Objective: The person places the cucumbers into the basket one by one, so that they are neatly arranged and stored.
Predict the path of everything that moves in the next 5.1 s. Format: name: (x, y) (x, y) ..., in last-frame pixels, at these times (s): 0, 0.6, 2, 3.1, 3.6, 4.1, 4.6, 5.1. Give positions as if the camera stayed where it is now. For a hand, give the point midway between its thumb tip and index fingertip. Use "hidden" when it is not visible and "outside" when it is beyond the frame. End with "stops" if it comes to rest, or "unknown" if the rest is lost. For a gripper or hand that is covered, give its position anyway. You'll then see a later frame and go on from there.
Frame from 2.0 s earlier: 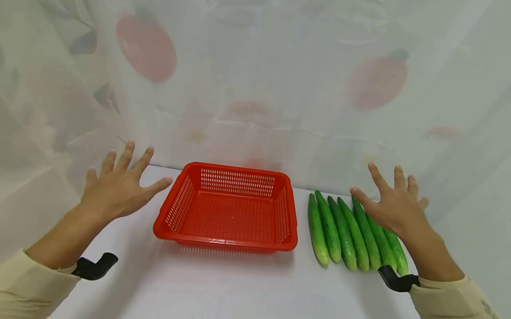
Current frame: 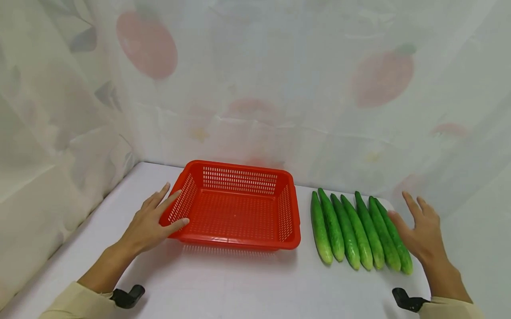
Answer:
green cucumber: (394, 234) (394, 234) (393, 231) (399, 228) (402, 227) (403, 222) (394, 209) (372, 198)
right hand: (396, 203) (400, 216) (400, 243) (413, 247) (415, 245) (419, 240) (412, 227) (394, 216)

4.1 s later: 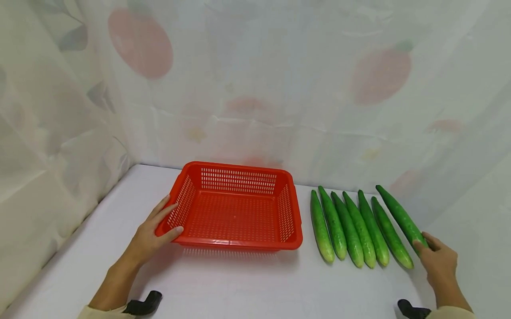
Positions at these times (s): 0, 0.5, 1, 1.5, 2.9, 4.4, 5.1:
green cucumber: (403, 219) (395, 206) (374, 196) (351, 191) (265, 203) (236, 233) (232, 236)
right hand: (418, 236) (412, 224) (395, 213) (374, 209) (287, 209) (247, 231) (246, 237)

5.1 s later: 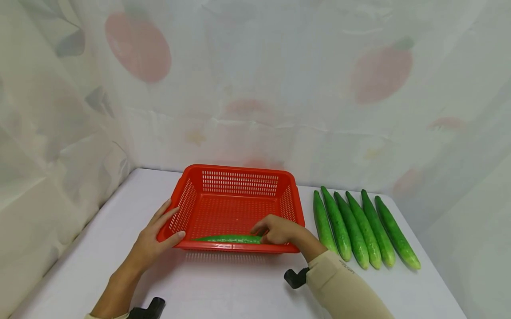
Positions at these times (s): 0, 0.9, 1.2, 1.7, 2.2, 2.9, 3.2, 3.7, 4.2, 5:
right hand: (249, 240) (266, 221) (284, 220) (313, 214) (341, 211) (378, 214) (391, 215) (402, 216) (405, 217) (402, 232)

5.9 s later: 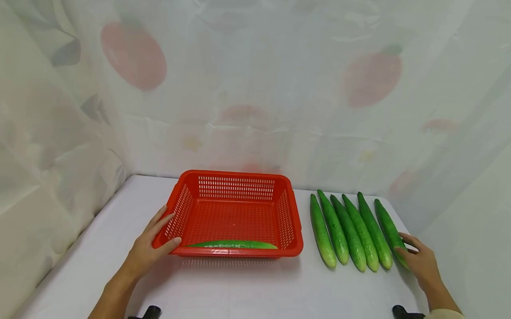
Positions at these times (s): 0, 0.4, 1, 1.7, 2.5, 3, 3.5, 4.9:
green cucumber: (391, 233) (390, 233) (394, 224) (387, 213) (368, 202) (351, 199) (335, 198) (281, 200)
right hand: (395, 242) (396, 241) (401, 238) (396, 229) (380, 218) (368, 216) (354, 216) (298, 210)

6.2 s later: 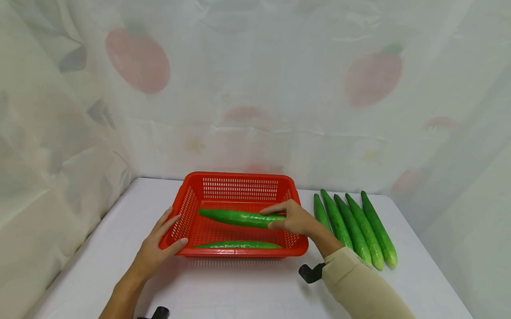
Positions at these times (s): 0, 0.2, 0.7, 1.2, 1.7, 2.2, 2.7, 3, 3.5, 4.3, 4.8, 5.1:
green cucumber: (244, 219) (241, 221) (239, 230) stops
right hand: (258, 222) (254, 224) (249, 229) (247, 232) (249, 233) (248, 228) (257, 217) (276, 216) (293, 221) (351, 214) (385, 212) (394, 212)

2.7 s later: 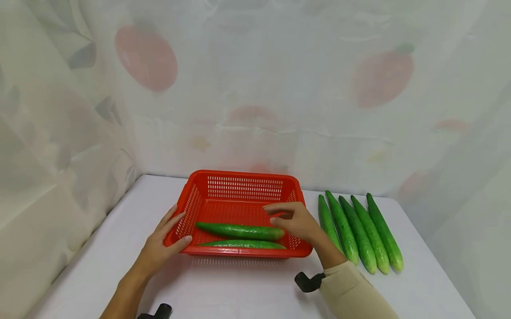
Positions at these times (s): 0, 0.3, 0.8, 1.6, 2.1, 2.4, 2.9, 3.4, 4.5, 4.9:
right hand: (261, 216) (280, 215) (297, 221) (357, 215) (392, 214) (400, 214) (399, 226) (402, 235) (394, 243) (400, 246)

